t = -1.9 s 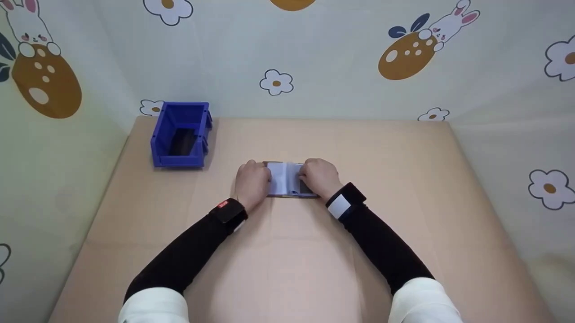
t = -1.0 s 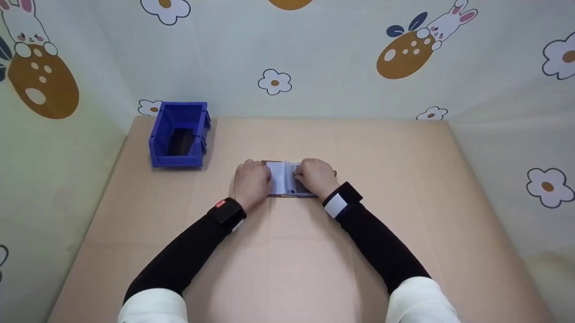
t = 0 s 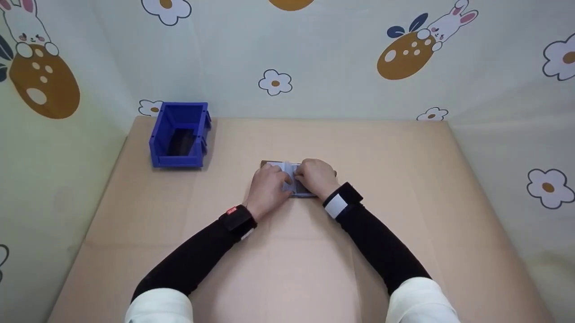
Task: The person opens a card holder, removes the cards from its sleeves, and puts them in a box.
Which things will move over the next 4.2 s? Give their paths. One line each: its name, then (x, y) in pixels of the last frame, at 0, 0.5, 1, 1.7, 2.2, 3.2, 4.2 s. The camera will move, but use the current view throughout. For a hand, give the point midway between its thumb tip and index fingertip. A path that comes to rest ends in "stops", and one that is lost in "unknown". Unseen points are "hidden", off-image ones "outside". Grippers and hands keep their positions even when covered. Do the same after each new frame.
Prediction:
left hand: (287, 191) (286, 189) (283, 187) (267, 184) (257, 185) stops
right hand: (294, 181) (294, 180) (300, 175) (303, 176) (303, 177) (304, 179) (308, 180)

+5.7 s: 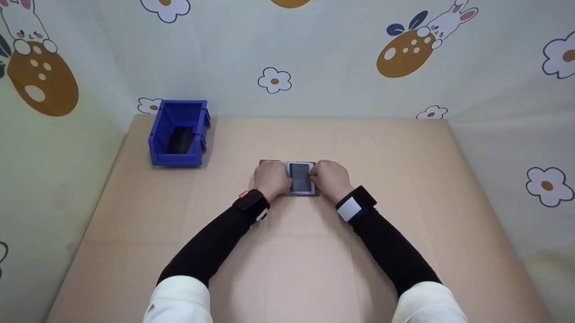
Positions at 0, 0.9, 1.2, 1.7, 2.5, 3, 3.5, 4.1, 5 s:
black card: (300, 178) (300, 177) (298, 177) (289, 173) (280, 160) (248, 135) (197, 121) (177, 129) (180, 140)
left hand: (281, 183) (284, 183) (281, 183) (270, 179) (261, 168) (227, 145) (180, 133) (156, 137) (161, 139)

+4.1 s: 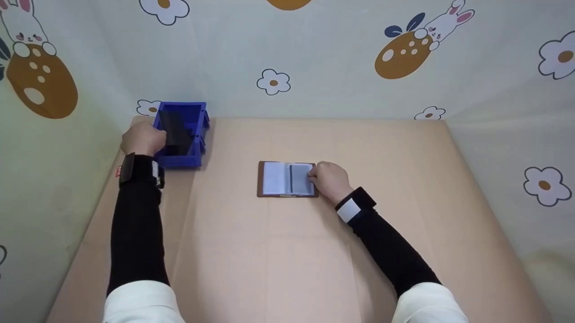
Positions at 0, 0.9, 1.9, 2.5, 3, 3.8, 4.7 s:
left hand: (155, 139) (160, 141) (229, 154) (258, 176) (262, 182) stops
right hand: (306, 180) (306, 180) (306, 180) (306, 181) (306, 181) (306, 182) (293, 182)

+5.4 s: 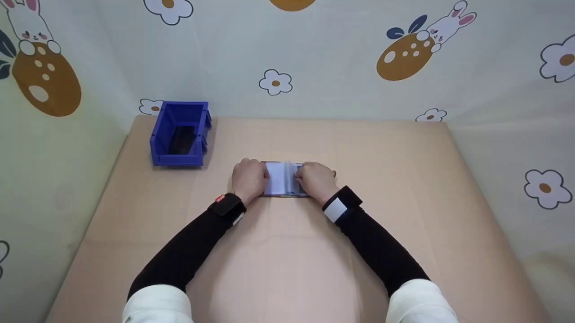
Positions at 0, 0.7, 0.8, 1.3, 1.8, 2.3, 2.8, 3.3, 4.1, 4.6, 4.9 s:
left hand: (261, 181) (262, 182) (264, 182) (284, 191) (285, 187) (284, 189) (280, 189) (270, 187) (255, 188) stops
right hand: (293, 183) (291, 184) (291, 184) (291, 184) (291, 184) (297, 178) (304, 174) (306, 178) stops

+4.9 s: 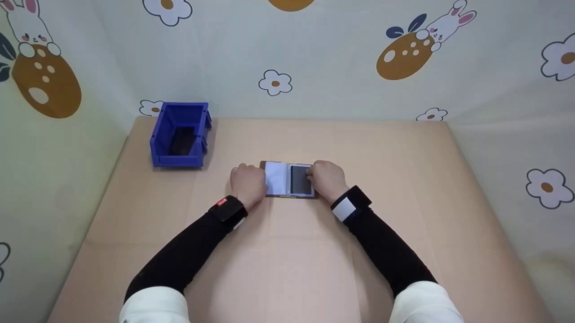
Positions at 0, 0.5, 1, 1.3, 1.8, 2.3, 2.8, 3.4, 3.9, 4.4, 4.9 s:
left hand: (257, 186) (257, 186) (257, 186) (264, 182) (280, 184) (282, 187) (282, 188) (282, 188) (282, 188) (281, 188) (272, 186)

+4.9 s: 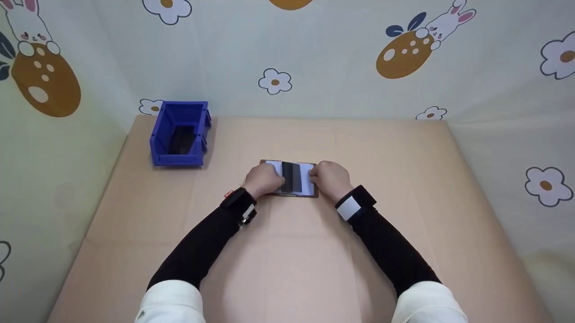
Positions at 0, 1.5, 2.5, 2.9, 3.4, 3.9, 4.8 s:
black card: (291, 177) (246, 139) (179, 127) (181, 136) (184, 144) stops
left hand: (272, 184) (223, 148) (159, 139) (160, 144) (163, 143) (192, 139) (263, 177)

